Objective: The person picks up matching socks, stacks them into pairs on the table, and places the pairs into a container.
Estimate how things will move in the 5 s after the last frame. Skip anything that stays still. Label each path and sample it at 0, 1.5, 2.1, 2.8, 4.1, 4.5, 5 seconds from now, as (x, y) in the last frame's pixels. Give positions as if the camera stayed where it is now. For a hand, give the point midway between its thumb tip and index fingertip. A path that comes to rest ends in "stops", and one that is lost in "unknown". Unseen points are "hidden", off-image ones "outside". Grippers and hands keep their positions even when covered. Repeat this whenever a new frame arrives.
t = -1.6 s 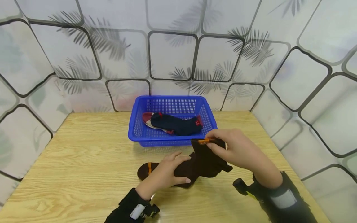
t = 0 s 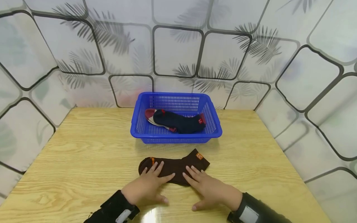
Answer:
pair of brown socks with orange marks: (175, 169) (177, 164) (177, 172) (176, 174) (183, 190) (184, 130) (183, 149)
left hand: (172, 186) (169, 174) (168, 185) (153, 165) (149, 179) (157, 118) (161, 135)
right hand: (186, 189) (183, 182) (190, 194) (201, 166) (221, 179) (208, 122) (205, 142)

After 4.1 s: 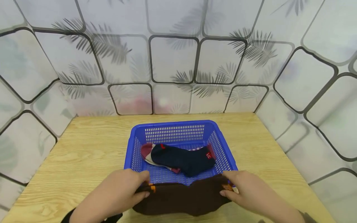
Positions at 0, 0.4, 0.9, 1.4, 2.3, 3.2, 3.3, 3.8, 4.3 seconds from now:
pair of brown socks with orange marks: (183, 198) (182, 136) (182, 155) (181, 157) (178, 147) (175, 154) (176, 155) (175, 158) hidden
left hand: (149, 187) (155, 125) (160, 141) (161, 147) (157, 138) (156, 144) (159, 139) (171, 159) unknown
right hand: (220, 185) (206, 128) (205, 147) (204, 152) (200, 143) (190, 144) (187, 143) (179, 162) unknown

